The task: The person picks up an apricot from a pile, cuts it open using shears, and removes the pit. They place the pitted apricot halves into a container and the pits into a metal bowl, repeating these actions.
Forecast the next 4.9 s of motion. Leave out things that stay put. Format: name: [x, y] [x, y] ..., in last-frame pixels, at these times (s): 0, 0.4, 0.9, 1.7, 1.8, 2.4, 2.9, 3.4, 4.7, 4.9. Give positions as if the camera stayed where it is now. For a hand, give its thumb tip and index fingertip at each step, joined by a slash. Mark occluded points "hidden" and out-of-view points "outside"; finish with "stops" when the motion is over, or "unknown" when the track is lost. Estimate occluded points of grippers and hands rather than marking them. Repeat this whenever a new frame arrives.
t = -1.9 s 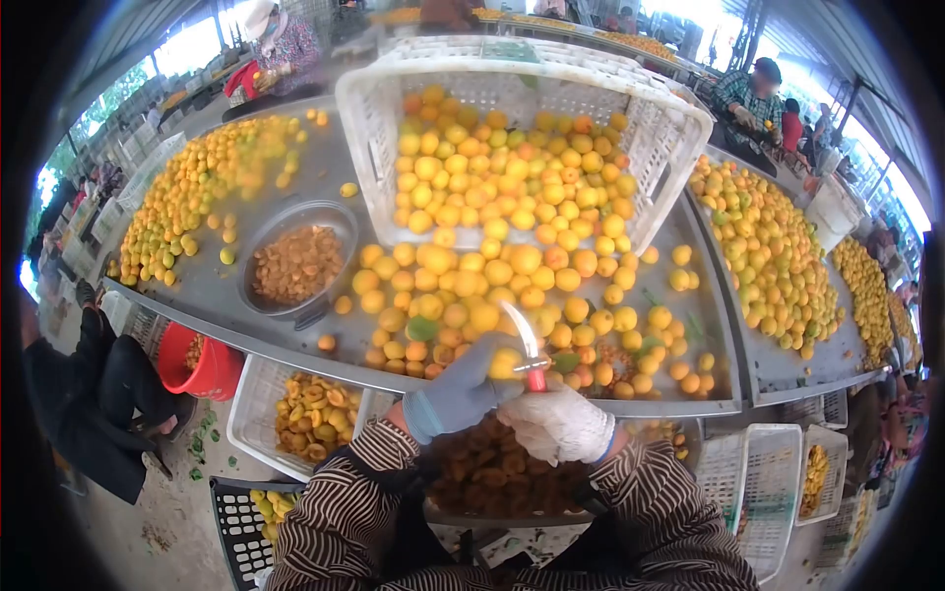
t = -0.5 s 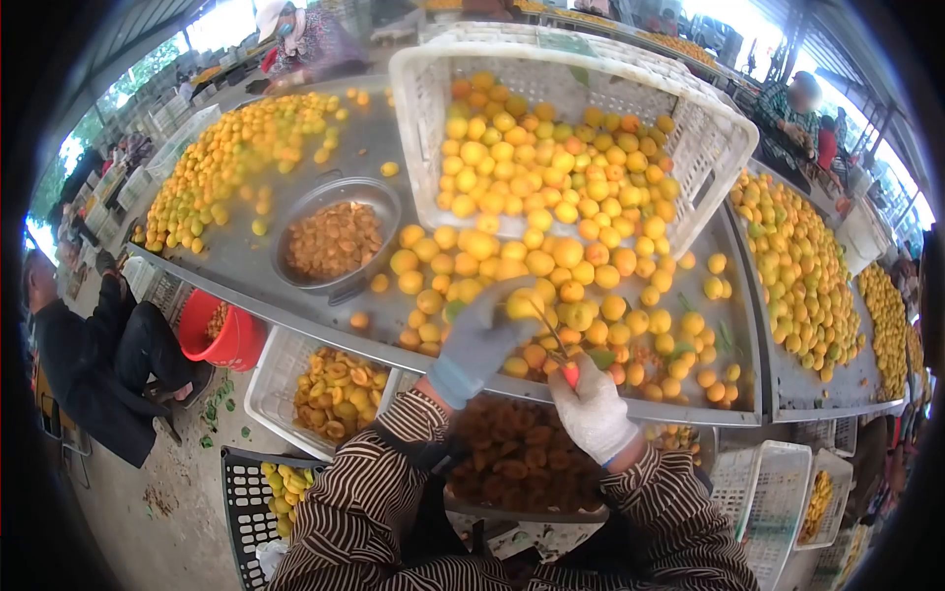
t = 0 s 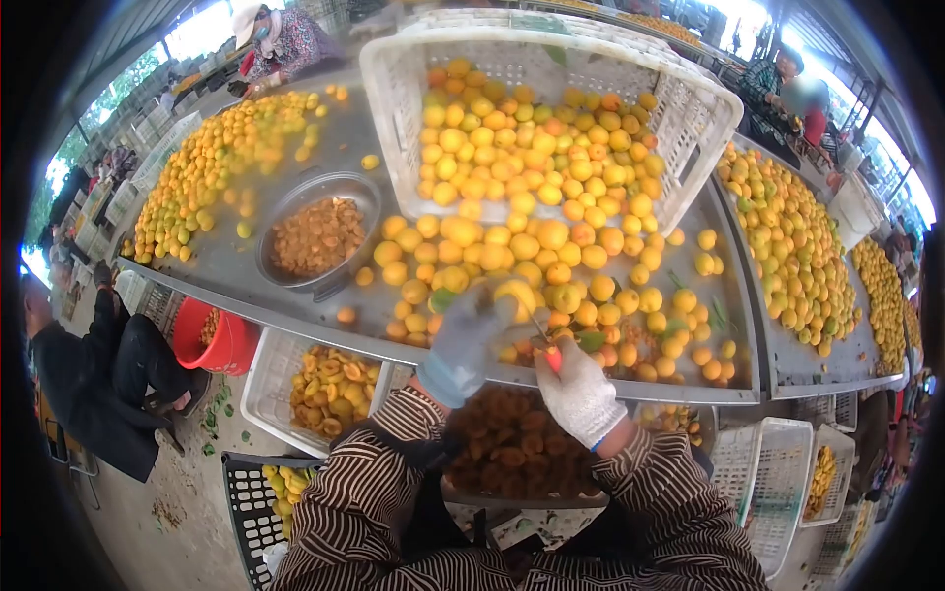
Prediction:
red-handled curved knife: [545, 340] [546, 340] [578, 317] [560, 340] [550, 335] [588, 304] [562, 325] [592, 293] [712, 306] [701, 312]
yellow-orange apricot: [514, 298] [514, 299] [526, 301] [544, 305] [536, 305] [536, 321] [540, 327] [552, 309] [589, 355] [588, 354]
left hand: [515, 305]/[521, 284] [518, 301]/[522, 283] [515, 285]/[536, 290] [523, 292]/[528, 291] [517, 293]/[527, 302] [523, 305]/[548, 321] [540, 331]/[543, 304] [550, 322]/[538, 281] [585, 347]/[590, 350] [583, 348]/[584, 346]
right hand: [540, 360]/[554, 355] [537, 360]/[548, 353] [562, 341]/[568, 343] [537, 361]/[543, 351] [536, 354]/[541, 346] [554, 331]/[562, 301] [524, 349]/[545, 311] [561, 318]/[549, 318] [656, 302]/[652, 319] [645, 294]/[638, 325]

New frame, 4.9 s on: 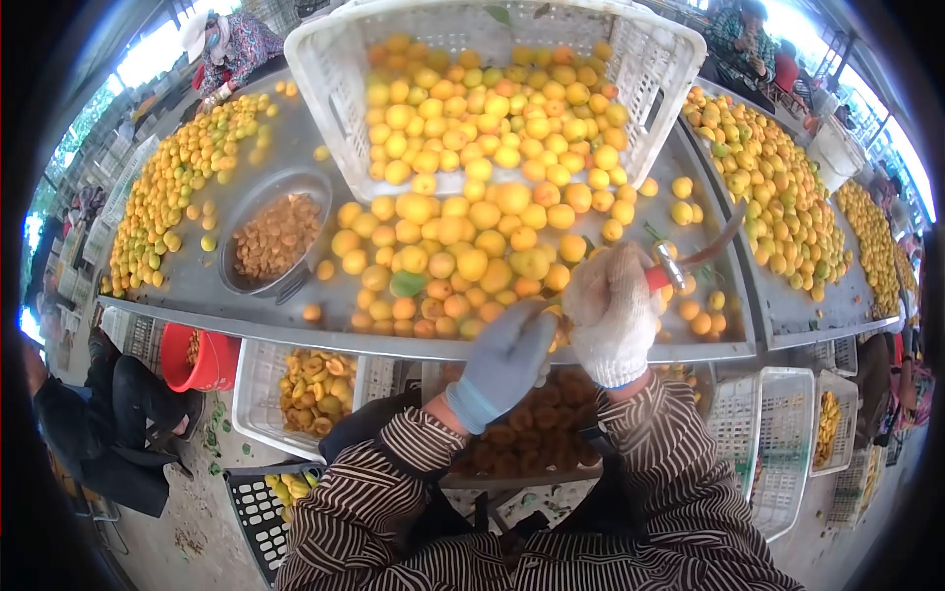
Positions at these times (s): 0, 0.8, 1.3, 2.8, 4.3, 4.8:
red-handled curved knife: [678, 266] [663, 264] [684, 247] [559, 253] [573, 249] [564, 258]
yellow-orange apricot: [555, 324] [539, 337] [539, 318] [487, 290] hidden hidden
left hand: [549, 318]/[554, 314] [530, 309]/[549, 330] [526, 296]/[550, 308] [467, 265]/[503, 255] [379, 333]/[381, 297] [284, 384]/[286, 374]
right hand: [610, 251]/[606, 286] [589, 259]/[599, 290] [594, 252]/[588, 262] [524, 285]/[529, 286] [542, 277]/[544, 285] [530, 291]/[539, 288]

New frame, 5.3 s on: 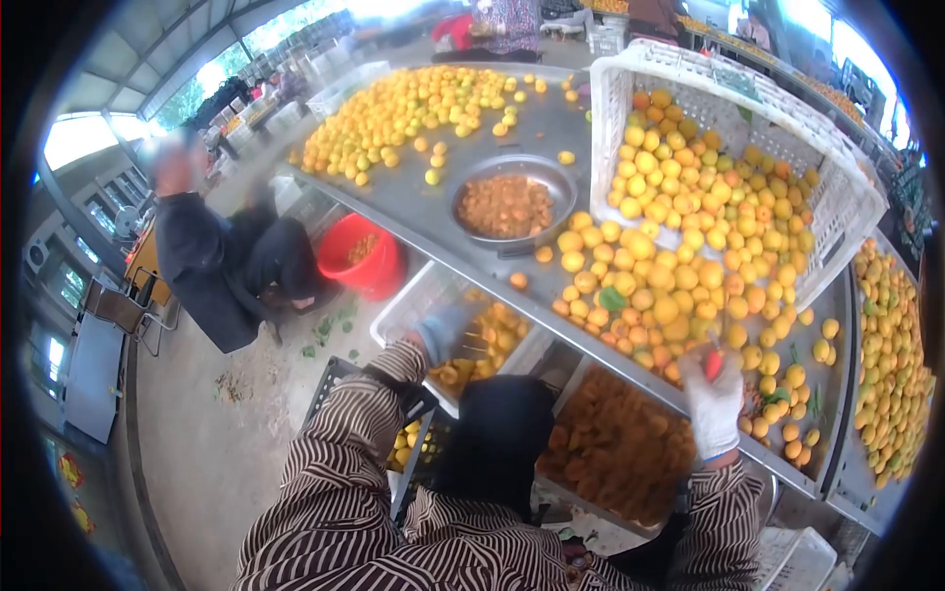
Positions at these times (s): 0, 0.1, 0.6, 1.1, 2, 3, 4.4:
red-handled curved knife: [718, 343] [695, 359] [642, 384] [708, 370] [705, 362] [737, 344] [707, 356]
yellow-green apricot: hidden hidden hidden hidden hidden [700, 324] [688, 346]
left hand: [486, 300]/[486, 314] [540, 318]/[544, 325] [629, 371]/[632, 365] [583, 209]/[580, 201] [702, 245]/[701, 223] [700, 353]/[710, 309] [694, 372]/[707, 342]
right hand: [688, 360]/[697, 357] [662, 372]/[675, 365] [637, 398]/[653, 359] [688, 372]/[694, 361] [699, 368]/[708, 362] [715, 363]/[713, 360] [700, 372]/[705, 363]

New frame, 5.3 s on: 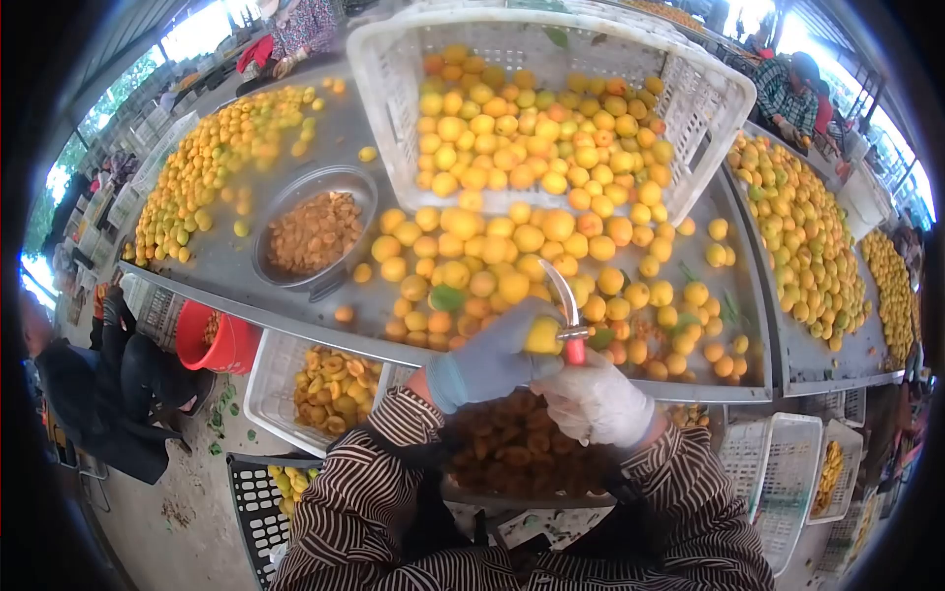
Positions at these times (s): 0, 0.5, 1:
red-handled curved knife: [573, 327] [598, 324] [567, 336]
yellow-green apricot: [542, 335] [525, 293] [515, 290]
left hand: [561, 366]/[563, 324] [505, 291]/[548, 275] [516, 295]/[535, 267]
right hand: [547, 372]/[542, 377] [567, 349]/[567, 341] [556, 363]/[568, 360]

